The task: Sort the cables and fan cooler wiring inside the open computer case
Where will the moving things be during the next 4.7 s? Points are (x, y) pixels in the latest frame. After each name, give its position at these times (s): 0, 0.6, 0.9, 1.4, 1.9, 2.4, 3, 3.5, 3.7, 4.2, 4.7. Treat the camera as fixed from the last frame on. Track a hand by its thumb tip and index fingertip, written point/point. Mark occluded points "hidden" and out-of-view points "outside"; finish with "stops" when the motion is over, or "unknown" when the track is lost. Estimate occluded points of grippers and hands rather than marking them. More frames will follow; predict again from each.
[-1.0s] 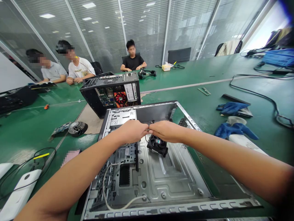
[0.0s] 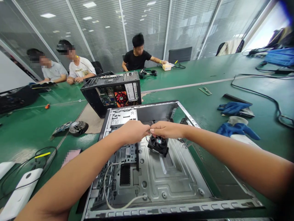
bundle of gray cables: (149, 131) (149, 132) (149, 132) (149, 133) (149, 133) (149, 133) (149, 132) (145, 134) (140, 136) (135, 139) (134, 140)
left hand: (150, 133)/(144, 134) (149, 133)/(144, 134) (149, 135)/(144, 135) (149, 134)/(145, 133) (149, 134)/(144, 134) (150, 134)/(144, 135) (150, 134)/(144, 135) (151, 134)/(149, 135) (150, 133)/(147, 138) (150, 136)/(146, 143) (148, 136)/(142, 139)
right hand: (149, 132)/(157, 137) (151, 132)/(156, 138) (150, 134)/(158, 138) (150, 133)/(157, 139) (151, 133)/(157, 138) (150, 133)/(157, 138) (150, 132)/(157, 138) (150, 135)/(153, 135) stops

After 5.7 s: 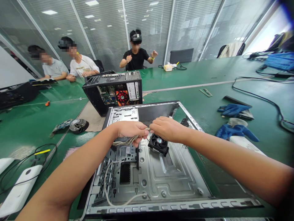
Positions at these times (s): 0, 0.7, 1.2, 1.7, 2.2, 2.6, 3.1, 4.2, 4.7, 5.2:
bundle of gray cables: (136, 138) (146, 132) stops
right hand: (151, 131)/(155, 132) (151, 130)/(156, 134) (152, 132)/(156, 133) (150, 131)/(156, 136) (151, 132)/(156, 134) (150, 131)/(156, 136) (150, 132)/(157, 138) (150, 132)/(159, 135) stops

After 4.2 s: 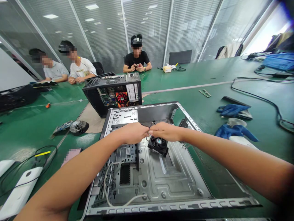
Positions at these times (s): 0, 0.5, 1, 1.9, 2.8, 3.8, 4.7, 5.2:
right hand: (149, 132)/(158, 135) (149, 133)/(158, 136) (149, 132)/(157, 135) (150, 132)/(157, 135) (150, 135)/(158, 138) (150, 137)/(158, 141) stops

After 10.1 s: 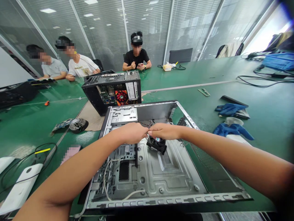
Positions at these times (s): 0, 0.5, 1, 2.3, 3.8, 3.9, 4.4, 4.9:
right hand: (148, 135)/(156, 139) (148, 134)/(156, 139) (149, 136)/(156, 141) (149, 135)/(157, 141) (151, 141)/(157, 143) (151, 141)/(156, 143) (150, 137)/(151, 135) (150, 135)/(153, 134)

